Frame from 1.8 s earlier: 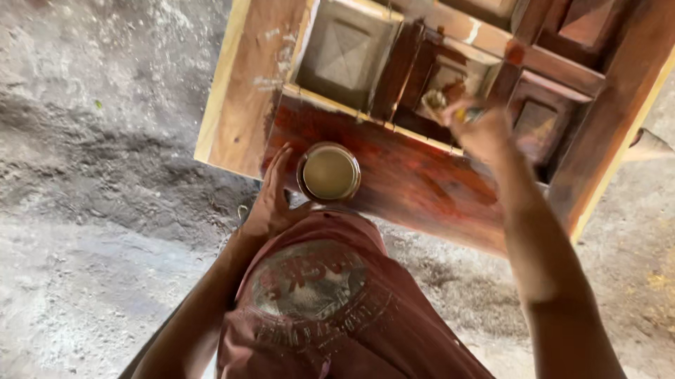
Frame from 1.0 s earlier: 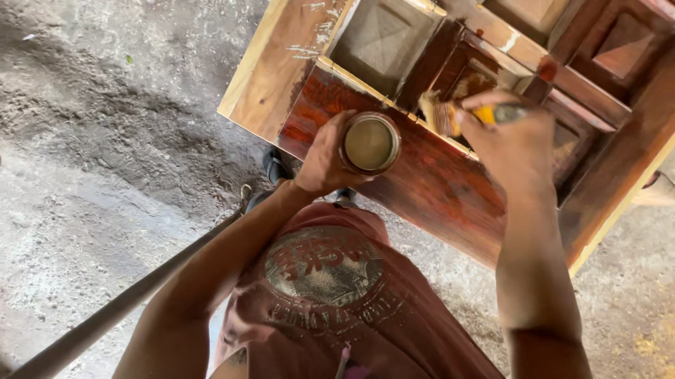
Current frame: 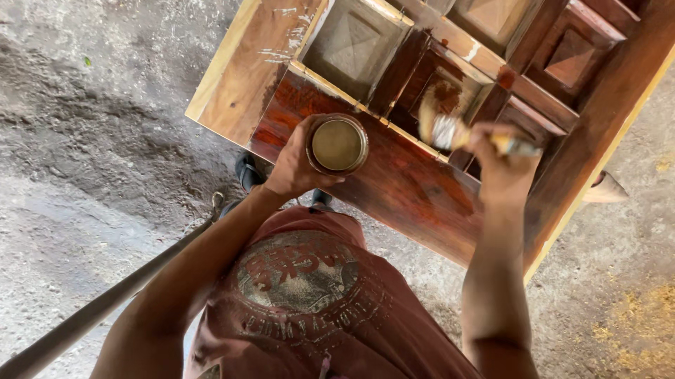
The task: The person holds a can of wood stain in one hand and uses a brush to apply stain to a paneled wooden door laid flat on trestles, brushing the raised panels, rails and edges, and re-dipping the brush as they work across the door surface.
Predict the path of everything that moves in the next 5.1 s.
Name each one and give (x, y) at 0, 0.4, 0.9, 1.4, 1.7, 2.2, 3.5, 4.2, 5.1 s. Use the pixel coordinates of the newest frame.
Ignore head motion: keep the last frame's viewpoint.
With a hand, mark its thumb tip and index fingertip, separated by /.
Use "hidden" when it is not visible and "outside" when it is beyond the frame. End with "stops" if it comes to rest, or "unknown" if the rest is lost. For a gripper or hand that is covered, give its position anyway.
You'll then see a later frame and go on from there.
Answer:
yellow-handled paintbrush: (477, 138) (491, 80) (430, 88) (421, 113) (421, 108) (415, 116) (465, 88) (490, 99) (461, 122)
right hand: (472, 129)/(474, 127) (476, 83)/(484, 79) (432, 82)/(434, 86) (412, 122)/(415, 116) (413, 117)/(415, 114) (418, 122)/(417, 117) (456, 87)/(458, 90) (483, 95)/(484, 92) (458, 126)/(467, 130)

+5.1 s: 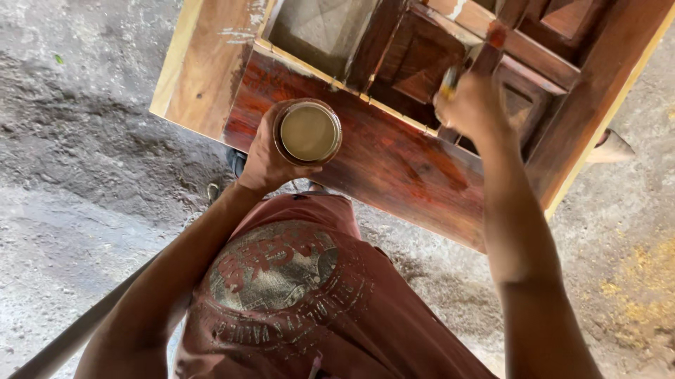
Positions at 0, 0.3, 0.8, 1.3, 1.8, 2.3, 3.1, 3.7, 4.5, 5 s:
can of wood stain: (308, 133) (316, 132) (343, 140) (328, 130) (322, 131) stops
yellow-handled paintbrush: (448, 88) (478, 131) (359, 150) (416, 158) (475, 60) (463, 39) outside outside outside (418, 48)
left hand: (319, 170)/(289, 101) (325, 166)/(292, 96) (341, 165)/(329, 104) (334, 166)/(308, 97) (326, 167)/(303, 99) stops
right hand: (445, 93)/(456, 96) (468, 125)/(472, 124) (346, 148)/(354, 141) (414, 157)/(420, 152) (473, 54)/(479, 47) (459, 34)/(459, 26) outside outside outside (417, 47)/(415, 49)

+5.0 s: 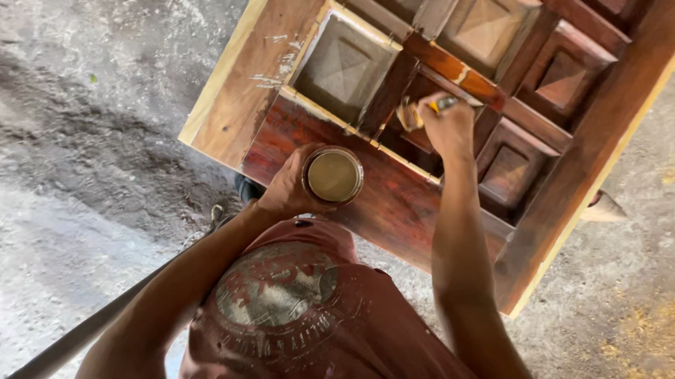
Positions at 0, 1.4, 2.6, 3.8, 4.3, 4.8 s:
can of wood stain: (332, 175) (327, 178) (329, 196) (323, 182) stops
yellow-handled paintbrush: (425, 109) (415, 326) (486, 296) (430, 271) (338, 194) (388, 192)
left hand: (332, 211)/(321, 145) (302, 204)/(302, 156) (279, 268)/(243, 246) (346, 210)/(303, 148) (343, 206)/(310, 149) (343, 208)/(314, 150)
right hand: (424, 109)/(422, 110) (413, 324)/(419, 322) (480, 297)/(484, 292) (422, 259)/(435, 253) (330, 201)/(338, 198) (383, 192)/(391, 193)

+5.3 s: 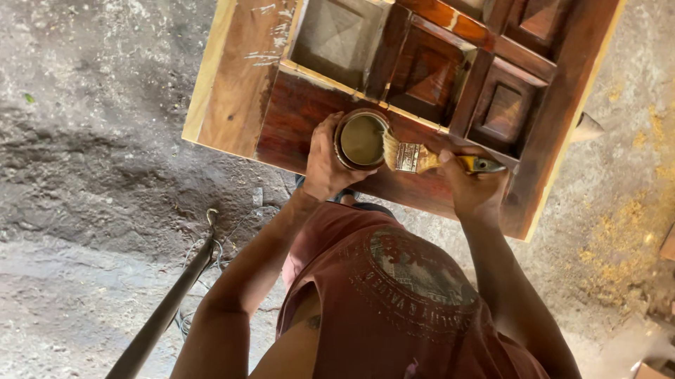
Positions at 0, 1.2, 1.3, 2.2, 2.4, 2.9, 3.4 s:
yellow-handled paintbrush: (441, 160) (442, 102) (446, 74) (468, 29) (447, 49) (473, 49) (461, 96)
right hand: (447, 155)/(450, 155) (442, 107)/(447, 94) (442, 92)/(457, 83) (454, 34)/(464, 31) (443, 53)/(440, 45) (470, 48)/(470, 43) (450, 95)/(454, 92)

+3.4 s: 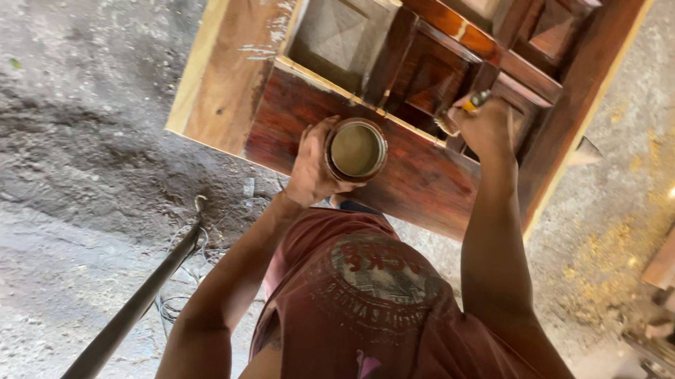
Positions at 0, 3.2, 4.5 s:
yellow-handled paintbrush: (462, 111) hidden outside
left hand: (360, 186)/(332, 120) (300, 77)/(253, 43) (306, 76)/(258, 43)

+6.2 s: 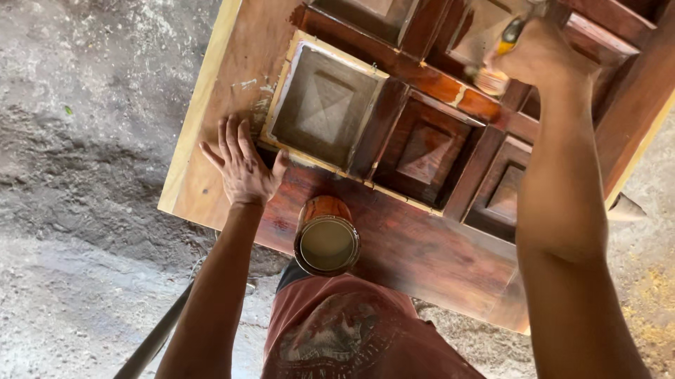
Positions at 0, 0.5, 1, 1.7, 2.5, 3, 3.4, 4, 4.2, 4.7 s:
yellow-handled paintbrush: (503, 51) (496, 69) (451, 120) (389, 161) outside (476, 30) (466, 36) (453, 44) (448, 47) (371, 273)
right hand: (481, 64)/(483, 52) (498, 71)/(507, 72) (445, 117)/(451, 115) (406, 154)/(409, 149) outside (475, 3)/outside unknown

